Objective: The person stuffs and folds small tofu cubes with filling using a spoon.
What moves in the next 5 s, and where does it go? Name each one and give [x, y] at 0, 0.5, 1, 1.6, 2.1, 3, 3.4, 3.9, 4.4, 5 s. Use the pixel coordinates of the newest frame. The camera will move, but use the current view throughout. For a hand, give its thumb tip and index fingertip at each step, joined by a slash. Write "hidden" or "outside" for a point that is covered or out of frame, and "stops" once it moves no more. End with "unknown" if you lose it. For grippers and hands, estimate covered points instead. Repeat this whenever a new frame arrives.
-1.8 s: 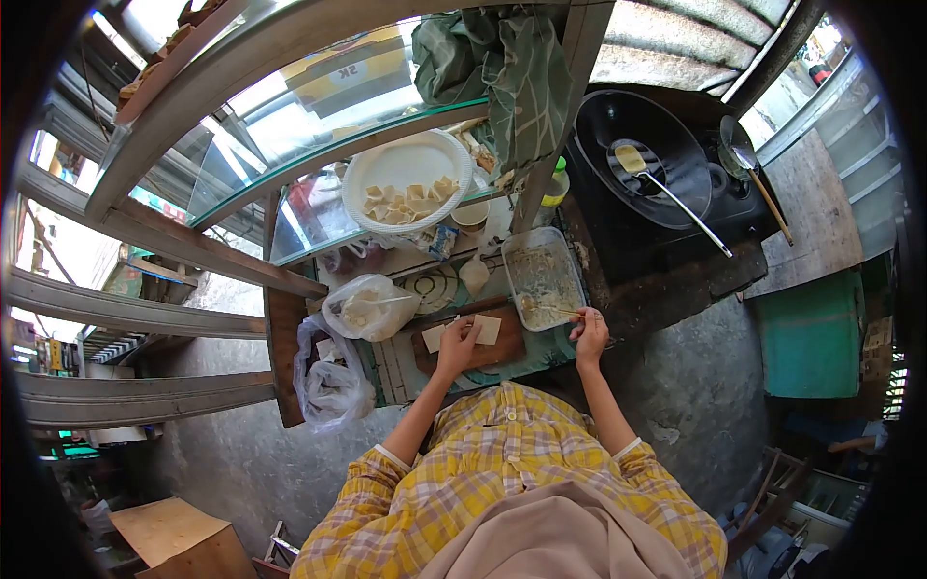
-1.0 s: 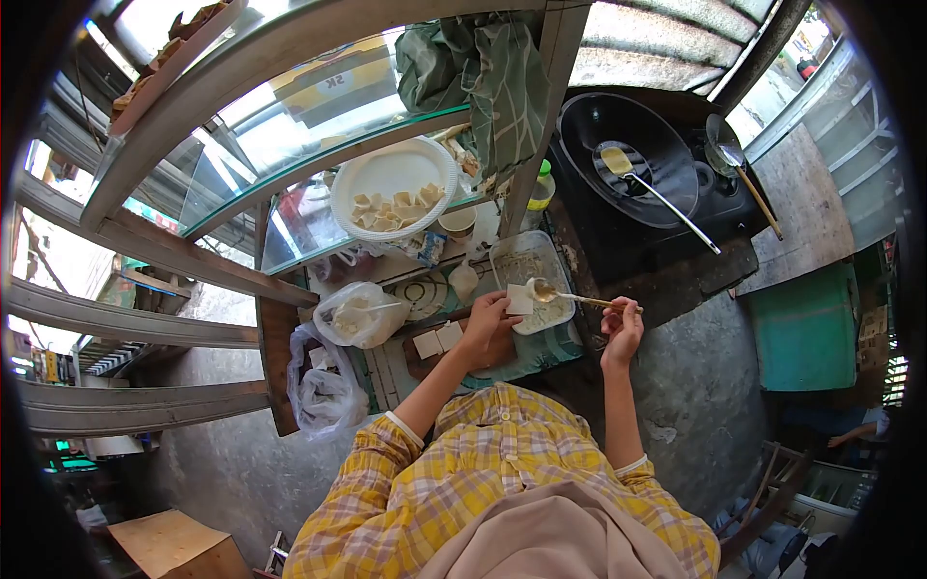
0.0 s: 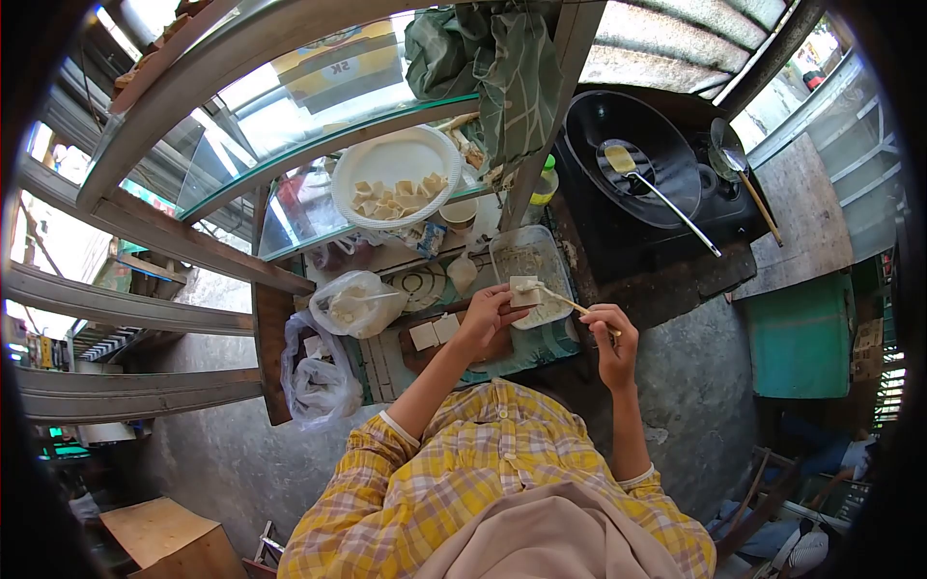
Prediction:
small gold metal spoon: [561, 298] [578, 287] [573, 288] [571, 288] [575, 275] [566, 300] stops
pale square tofu wrapper: [524, 291] [525, 283] [529, 287] [528, 287] [524, 281] [532, 305] [526, 313] [533, 300] stops
left hand: [509, 291]/[523, 286] [510, 287]/[525, 281] [513, 287]/[525, 282] [513, 288]/[526, 281] [508, 282]/[520, 273] [518, 297]/[531, 291] [517, 294]/[532, 298] [514, 310]/[517, 297] [521, 305]/[524, 292] [525, 304]/[527, 292]
right hand: [594, 322]/[588, 323] [645, 311]/[622, 311] [637, 307]/[615, 306] [637, 306]/[615, 304] [650, 304]/[629, 300] [544, 312]/[540, 296] [533, 321]/[526, 309] [548, 303]/[542, 296] [539, 304]/[536, 294] [541, 302]/[540, 292]

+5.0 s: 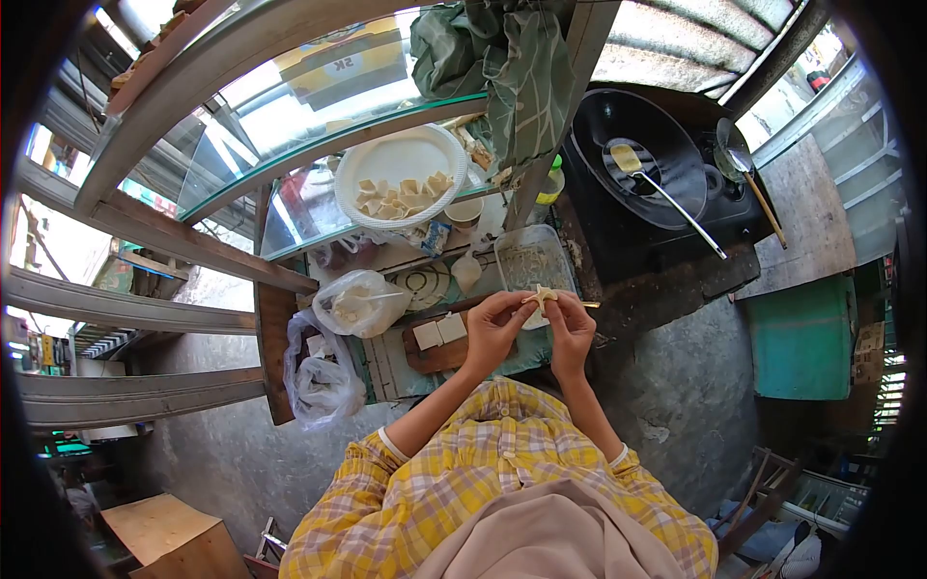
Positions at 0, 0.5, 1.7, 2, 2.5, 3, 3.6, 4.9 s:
small gold metal spoon: [584, 304] [584, 304] [584, 304] [584, 304] hidden hidden [546, 300] [541, 303]
pale square tofu wrapper: [542, 297] [548, 312] [474, 301] [431, 275] [371, 201] [384, 207] hidden hidden
left hand: [532, 307]/[533, 295] [540, 323]/[542, 309] [469, 313]/[458, 282] [431, 286]/[420, 261] [382, 281]/[374, 264] [415, 321]/[405, 308] [433, 349]/[420, 321] [451, 335]/[444, 327]
right hand: [548, 305]/[546, 295] [553, 315]/[552, 305] [492, 311]/[479, 293] [435, 289]/[431, 267] [373, 212]/[372, 197] [402, 230]/[397, 210] [569, 311]/[579, 290] [559, 304]/[556, 303]

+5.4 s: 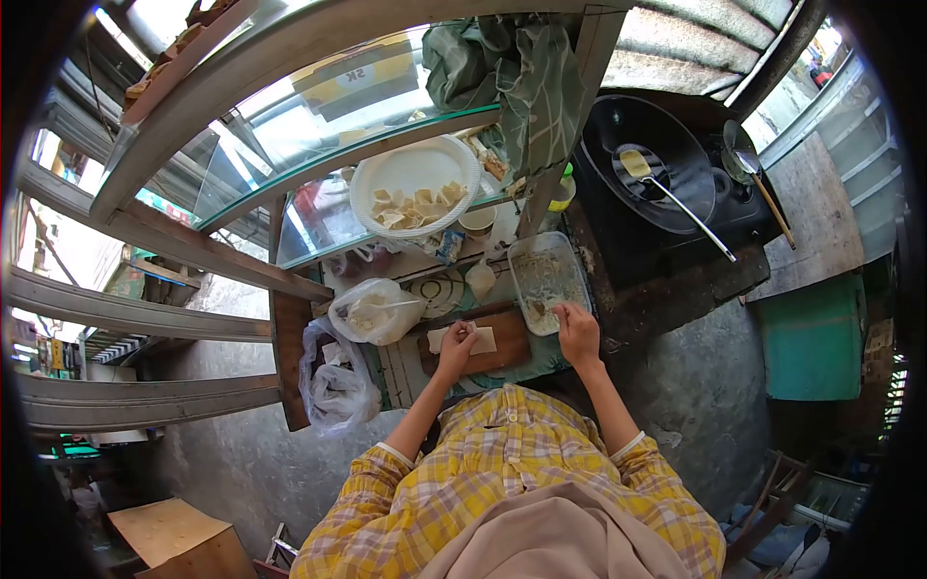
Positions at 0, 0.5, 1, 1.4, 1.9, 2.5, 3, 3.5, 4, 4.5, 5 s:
small gold metal spoon: [552, 308] [553, 311] [564, 320] [576, 315] [599, 302] [593, 306] [586, 303] [585, 305] [582, 310] stops
pale square tofu wrapper: [482, 340] [500, 343] [499, 340] [500, 330] [519, 305] [542, 297] [545, 293] stops
left hand: [477, 336]/[472, 333] [500, 340]/[502, 332] [495, 334]/[499, 331] [495, 323]/[501, 321] [512, 295]/[521, 295] [526, 287]/[540, 290] stops
right hand: [563, 307]/[562, 310] [573, 304]/[568, 313] [598, 311]/[587, 319] [621, 318]/[605, 323] [651, 313]/[636, 318] [652, 313]/[631, 317] [626, 342]/[613, 331] [609, 346]/[604, 332] [606, 351]/[601, 337] [606, 354]/[602, 339] [592, 351]/[593, 337]

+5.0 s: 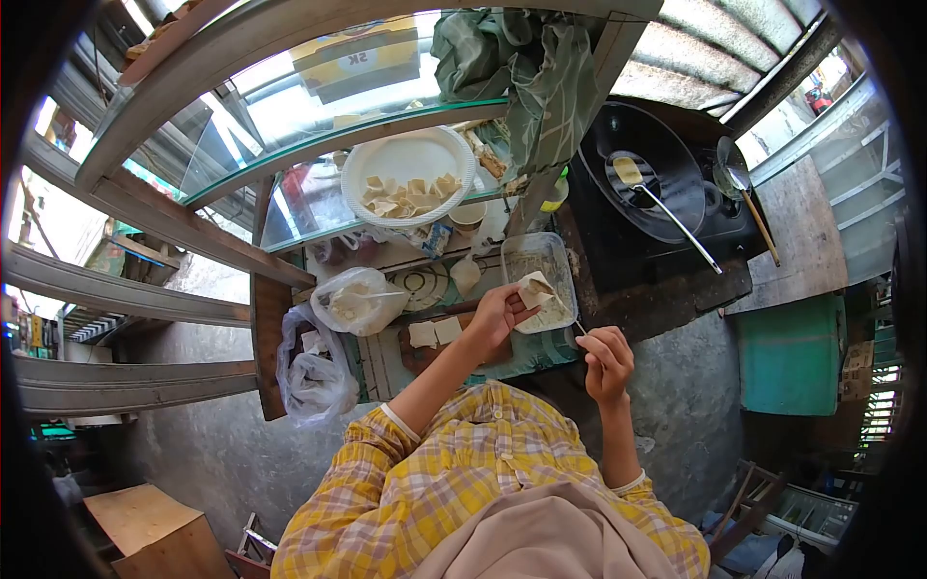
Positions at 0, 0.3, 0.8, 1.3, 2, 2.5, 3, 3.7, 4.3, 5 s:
small gold metal spoon: [568, 311] [571, 310] [571, 311] [577, 309] [587, 294] hidden hidden hidden hidden hidden
pale square tofu wrapper: [535, 288] [534, 291] [535, 286] [536, 290] [527, 293] [540, 305] [537, 309] [544, 294] [543, 293] [547, 307]
left hand: [515, 283]/[532, 285] [513, 284]/[529, 285] [515, 280]/[532, 283] [516, 284]/[532, 285] [508, 286]/[524, 286] [525, 295]/[539, 295] [528, 301]/[534, 301] [531, 308]/[533, 291] [526, 305]/[529, 292] [532, 314]/[534, 304]
right hand: [582, 352]/[582, 338] [590, 358]/[589, 342] [588, 354]/[588, 340] [599, 358]/[596, 342] [626, 315]/[611, 314] [553, 322]/[546, 303] [541, 322]/[533, 307] [554, 304]/[544, 297] [548, 304]/[548, 292] [550, 315]/[557, 299]

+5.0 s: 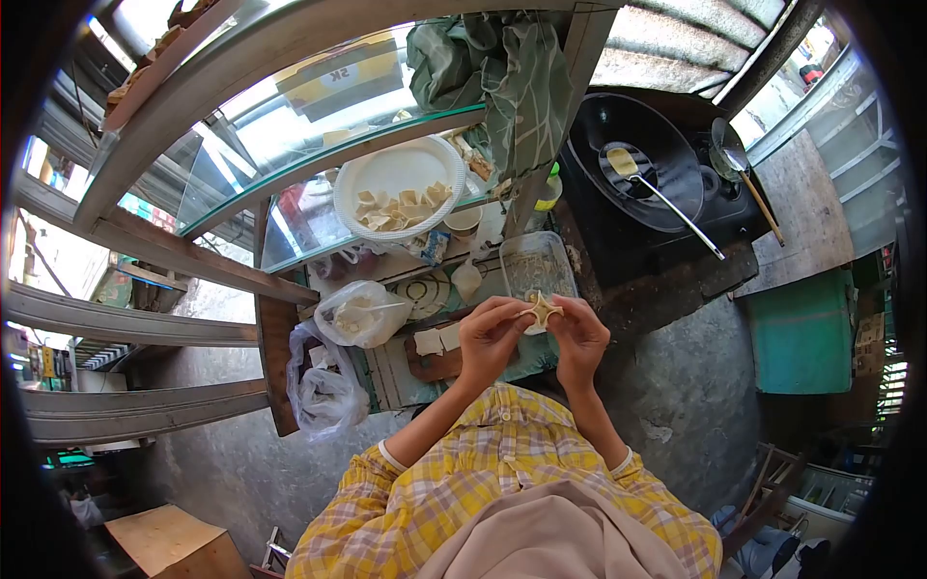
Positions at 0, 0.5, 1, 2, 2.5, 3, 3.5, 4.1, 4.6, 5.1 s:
pale square tofu wrapper: [542, 310] [544, 331] [535, 334] [418, 200] [413, 211] [426, 206] [429, 166] [434, 173] stops
left hand: [528, 319]/[529, 308] [533, 334]/[535, 320] [525, 341]/[526, 325] [382, 288]/[379, 275] [410, 309]/[409, 300] [444, 332]/[441, 326] [432, 331]/[430, 323] [430, 335]/[427, 328] [434, 337]/[430, 330] [434, 342]/[428, 329]
right hand: [547, 318]/[552, 301] [545, 333]/[552, 323] [533, 340]/[541, 327] [430, 205]/[433, 196] [448, 220]/[447, 207] [424, 211]/[426, 202] [428, 165]/[427, 162] [440, 167]/[436, 165] [440, 166]/[435, 163] [460, 222]/[451, 212]

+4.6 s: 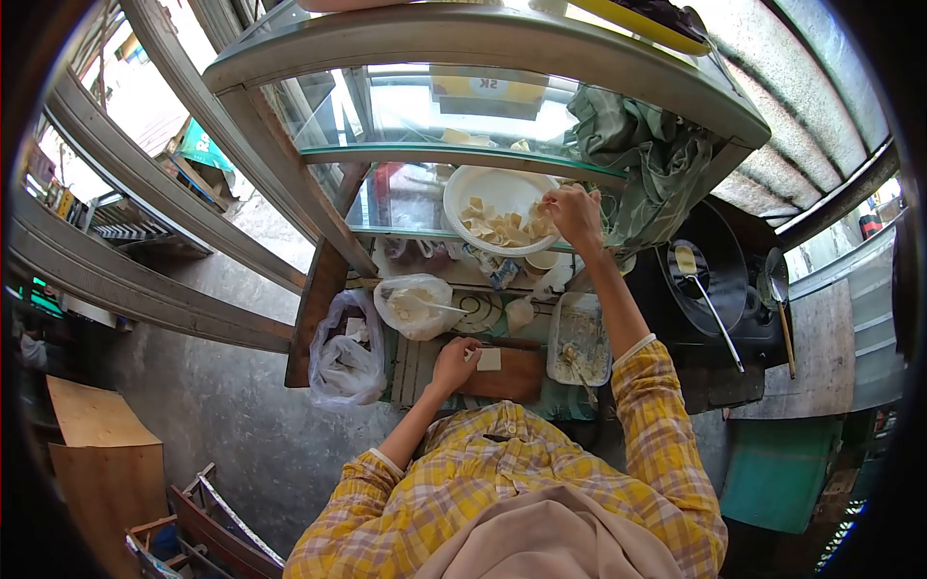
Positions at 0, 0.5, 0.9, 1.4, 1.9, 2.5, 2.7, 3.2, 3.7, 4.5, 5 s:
small gold metal spoon: [579, 372] [579, 372] [579, 372] [592, 355] [585, 368] [582, 370] [583, 371] [581, 375] [614, 372] stops
pale square tofu wrapper: hidden hidden hidden hidden [501, 360] hidden hidden hidden [537, 366] [594, 346] [592, 350]
left hand: [479, 353]/[477, 345] [473, 357]/[473, 344] [489, 372]/[487, 345] [486, 370]/[491, 349] [498, 367]/[498, 360] [532, 399]/[529, 395] [536, 398]/[532, 394] [535, 401]/[532, 398] [536, 364]/[532, 364] [575, 336]/[587, 339] [572, 342]/[587, 342]
right hand: [551, 205]/[548, 201] [568, 261]/[565, 251] [595, 391]/[616, 371] [601, 355]/[599, 357] [595, 367]/[589, 371] [599, 371]/[587, 376] [598, 373]/[589, 377] [595, 375]/[586, 380] [642, 392]/[628, 386] [648, 395]/[642, 398] [645, 396]/[639, 403]

